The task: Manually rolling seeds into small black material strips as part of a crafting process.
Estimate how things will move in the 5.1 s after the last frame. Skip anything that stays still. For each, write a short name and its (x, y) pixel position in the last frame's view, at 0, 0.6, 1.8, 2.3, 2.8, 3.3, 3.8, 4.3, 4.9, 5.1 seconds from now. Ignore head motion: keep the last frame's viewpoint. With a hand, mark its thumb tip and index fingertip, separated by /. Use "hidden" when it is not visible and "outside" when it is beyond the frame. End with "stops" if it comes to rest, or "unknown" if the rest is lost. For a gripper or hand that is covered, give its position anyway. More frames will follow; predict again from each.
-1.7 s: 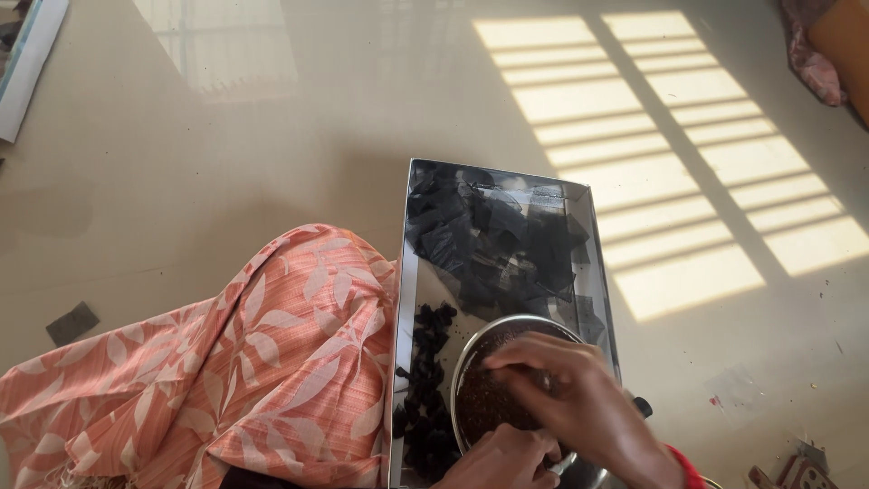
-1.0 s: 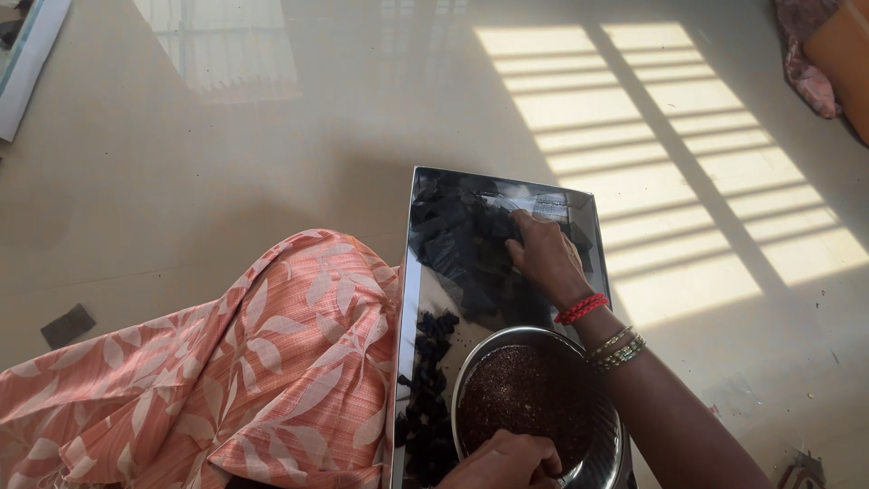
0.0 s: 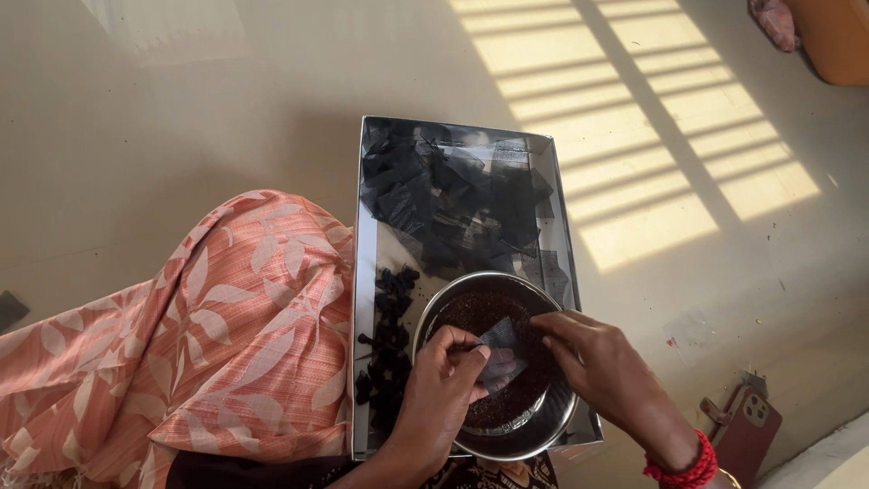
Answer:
left hand: (486, 344)/(489, 350) (477, 349)/(478, 320) (484, 366)/(494, 336) (484, 367)/(492, 337) (483, 368)/(493, 341) (482, 365)/(491, 340) (487, 365)/(499, 346) (484, 368)/(496, 342) (488, 364)/(503, 354) (492, 362)/(503, 352)
right hand: (548, 342)/(532, 317) (532, 363)/(518, 351) (522, 386)/(527, 378) (533, 366)/(529, 358) (544, 350)/(533, 338) (520, 377)/(525, 372) (519, 364)/(513, 356) (533, 372)/(510, 354) (515, 356)/(505, 350) (509, 356)/(509, 360)

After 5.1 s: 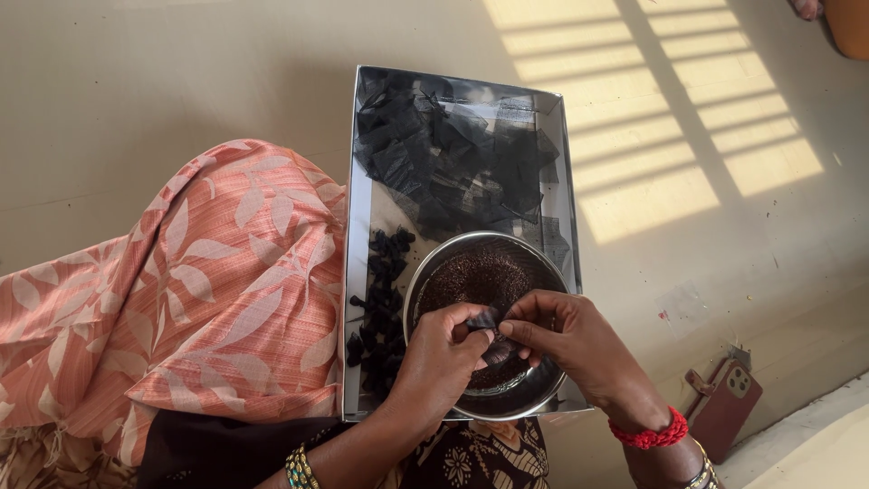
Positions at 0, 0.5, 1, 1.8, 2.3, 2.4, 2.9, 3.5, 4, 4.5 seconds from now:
small black fabric square: (493, 329) (498, 325) (498, 324) (502, 327) (496, 326) (498, 323) (505, 307) (503, 308) (499, 315) (495, 322)
left hand: (489, 332)/(499, 323) (485, 333)/(497, 312) (491, 329)/(499, 321) (491, 330)/(502, 323) (490, 330)/(502, 324) (490, 326)/(504, 323) (518, 331)/(492, 301) (493, 319)/(494, 322) (492, 321)/(489, 303) (494, 331)/(489, 306)
right hand: (506, 327)/(505, 331) (522, 322)/(515, 320) (514, 340)/(510, 330) (524, 354)/(502, 293) (525, 338)/(511, 329) (527, 331)/(513, 323) (534, 314)/(523, 310) (529, 321)/(522, 314) (522, 330)/(512, 314) (503, 336)/(501, 322)

